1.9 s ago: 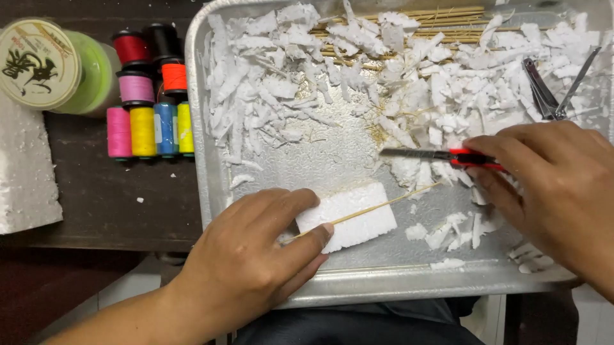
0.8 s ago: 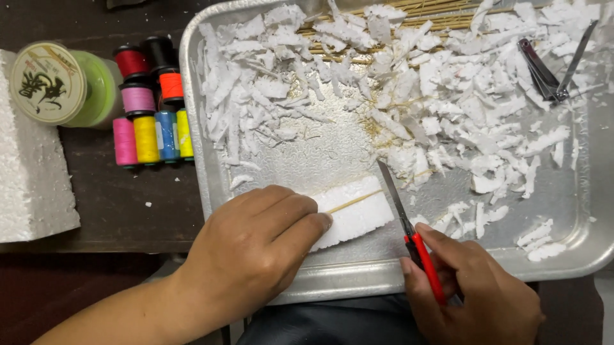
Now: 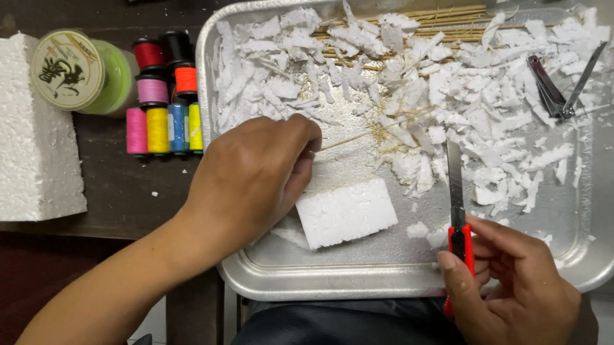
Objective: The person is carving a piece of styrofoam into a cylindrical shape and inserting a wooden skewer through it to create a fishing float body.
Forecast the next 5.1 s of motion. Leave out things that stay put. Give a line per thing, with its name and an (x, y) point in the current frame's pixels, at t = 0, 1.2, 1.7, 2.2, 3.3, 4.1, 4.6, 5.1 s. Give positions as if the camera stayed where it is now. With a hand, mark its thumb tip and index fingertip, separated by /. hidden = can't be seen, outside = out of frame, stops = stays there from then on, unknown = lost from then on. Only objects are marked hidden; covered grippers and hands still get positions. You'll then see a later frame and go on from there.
red utility knife: (460, 240) (390, 219) (388, 215) (388, 213) (385, 212) (384, 211) stops
white styrofoam block: (346, 214) (343, 189) (344, 186) (345, 186) (341, 195) stops
wooden skewer: (365, 134) (328, 139) stops
left hand: (298, 151)/(303, 150) (351, 208)/(333, 183) (348, 205)/(335, 181) (352, 207)/(336, 181) (350, 213)/(335, 194) (355, 214)/(332, 202) stops
right hand: (447, 250)/(479, 219) (402, 229)/(396, 215) (401, 223)/(394, 209) (398, 222)/(396, 206) (397, 230)/(389, 210) stops

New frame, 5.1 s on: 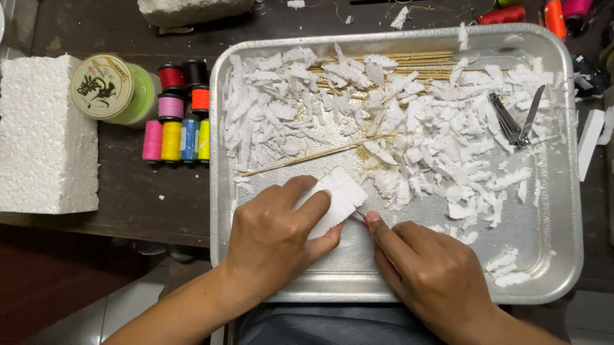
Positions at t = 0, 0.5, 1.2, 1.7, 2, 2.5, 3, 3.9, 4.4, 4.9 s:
red utility knife: (362, 218) (359, 212) (361, 210) (361, 211) (361, 212) (359, 209) (361, 209) (424, 192) (382, 179) (367, 58)
white styrofoam block: (331, 200) (332, 200) (333, 201) (333, 201) (333, 201) (328, 199) (324, 201) (259, 209) (211, 209) (231, 202)
small styrofoam slice: hidden hidden hidden hidden hidden hidden (343, 190) (343, 190) (351, 189) (332, 72)
left hand: (340, 219)/(316, 209) (342, 219)/(318, 209) (342, 218)/(318, 212) (343, 219)/(319, 211) (344, 219)/(318, 209) (341, 213)/(314, 208) (340, 210)/(312, 205) (242, 214)/(262, 174) (193, 238)/(153, 181) (221, 230)/(185, 182)
right hand: (376, 240)/(369, 216) (371, 238)/(365, 212) (376, 240)/(367, 210) (376, 236)/(367, 212) (378, 243)/(368, 210) (376, 233)/(369, 207) (383, 238)/(374, 212) (431, 208)/(424, 183) (366, 213)/(375, 167) (336, 103)/(359, 53)

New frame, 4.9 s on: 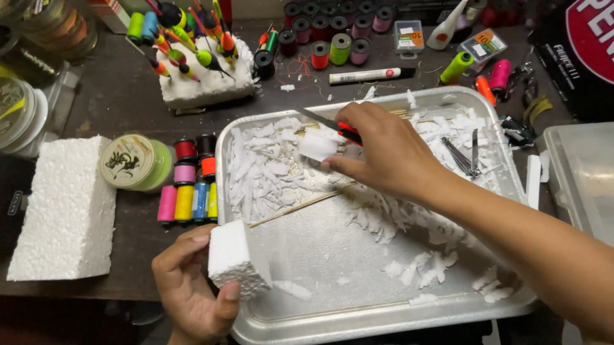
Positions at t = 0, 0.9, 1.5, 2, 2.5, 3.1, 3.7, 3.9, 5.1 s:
red utility knife: (345, 131) (521, 181) (463, 186) stops
white styrofoam block: (239, 258) (233, 236) (217, 217) (231, 178) (214, 200) (226, 189) (234, 203) (272, 220) (336, 196)
wooden skewer: (305, 205) (305, 205) (305, 205) (305, 205) (303, 201) (325, 200) (320, 195) (330, 191) (434, 146)
left hand: (232, 284)/(198, 243) (220, 249)/(201, 207) (175, 211)/(202, 174) (195, 171)/(211, 158) (232, 229)/(154, 181) (233, 219)/(185, 152) (208, 228)/(216, 204) (258, 254)/(269, 182) (324, 223)/(342, 172)
right hand: (324, 166)/(338, 126) (512, 184)/(520, 177) (453, 198)/(467, 177) (407, 194)/(410, 178) (334, 182)/(321, 187) (354, 169)/(351, 163) (339, 177)/(336, 177) (386, 144)/(374, 141) (427, 144)/(443, 120)

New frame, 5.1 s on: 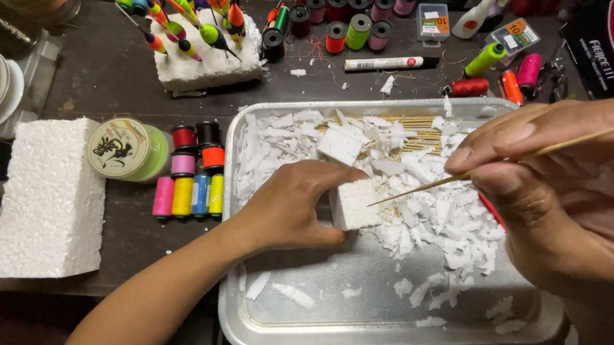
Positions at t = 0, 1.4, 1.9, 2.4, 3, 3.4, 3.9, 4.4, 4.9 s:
wooden skewer: (489, 168) (466, 146) (464, 145) (461, 146) (458, 148) (456, 147) (452, 150) (420, 163) (409, 171)
right hand: (490, 168)/(513, 142) (415, 166)/(439, 152) (415, 166)/(439, 150) (414, 168)/(456, 142) (402, 168)/(421, 160) (405, 174)/(446, 149) (393, 172)/(418, 167) (371, 181)/(392, 178) (366, 185)/(388, 179)

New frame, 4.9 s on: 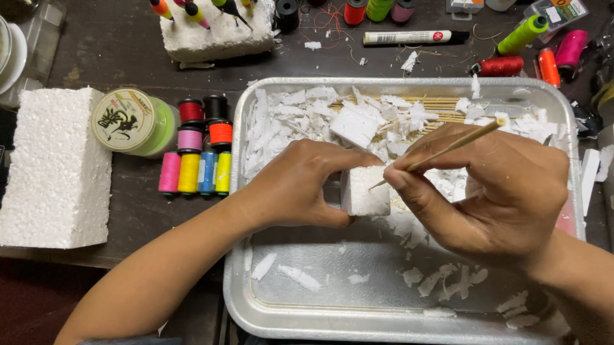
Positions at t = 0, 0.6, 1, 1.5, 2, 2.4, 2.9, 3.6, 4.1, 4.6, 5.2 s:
wooden skewer: (436, 155) (412, 164) (417, 170) (416, 160) (476, 157) (461, 163) (450, 104) (416, 111) (421, 113) (398, 139) (392, 141)
left hand: (344, 213)/(381, 165) (351, 214)/(381, 163) (349, 216)/(380, 164) (356, 223)/(373, 165) (359, 216)/(377, 159) (360, 222)/(377, 163) (367, 221)/(377, 159) (372, 212)/(368, 172) (366, 206)/(364, 169) (367, 208)/(375, 147) (363, 207)/(364, 153)
right hand: (388, 169)/(413, 164) (378, 178)/(392, 177) (380, 178)/(395, 174) (381, 174)/(393, 170) (414, 172)/(430, 158) (401, 176)/(417, 168) (423, 124)/(427, 135) (399, 121)/(409, 137) (412, 114)/(419, 129) (389, 138)/(404, 155) (397, 133)/(404, 146)

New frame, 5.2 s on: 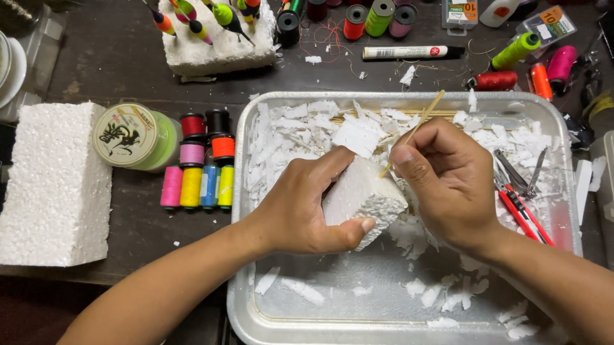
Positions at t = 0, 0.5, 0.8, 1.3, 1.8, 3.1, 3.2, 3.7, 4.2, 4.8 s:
white styrofoam block: (364, 201) (362, 199) (365, 200) (362, 204) (361, 204) (432, 162) (464, 143) (437, 132) (371, 161) (333, 151)
wooden skewer: (394, 156) (395, 155) (392, 163) (392, 162) (391, 162) (439, 155) (467, 141) (385, 155) (344, 150) (334, 115)
left hand: (368, 223)/(367, 169) (366, 223)/(363, 169) (367, 224)/(361, 172) (368, 227)/(372, 166) (369, 228)/(348, 185) (305, 124)/(346, 123) (318, 122)/(349, 130) (378, 208)/(378, 163) (372, 201)/(366, 166) (346, 153)/(337, 120)
right hand: (399, 149)/(406, 162) (387, 160)/(399, 175) (395, 153)/(404, 169) (392, 161)/(401, 176) (386, 167)/(398, 179) (499, 83)/(511, 99) (550, 65)/(554, 71) (509, 99)/(509, 107) (416, 195)/(412, 192) (541, 226)/(539, 216)

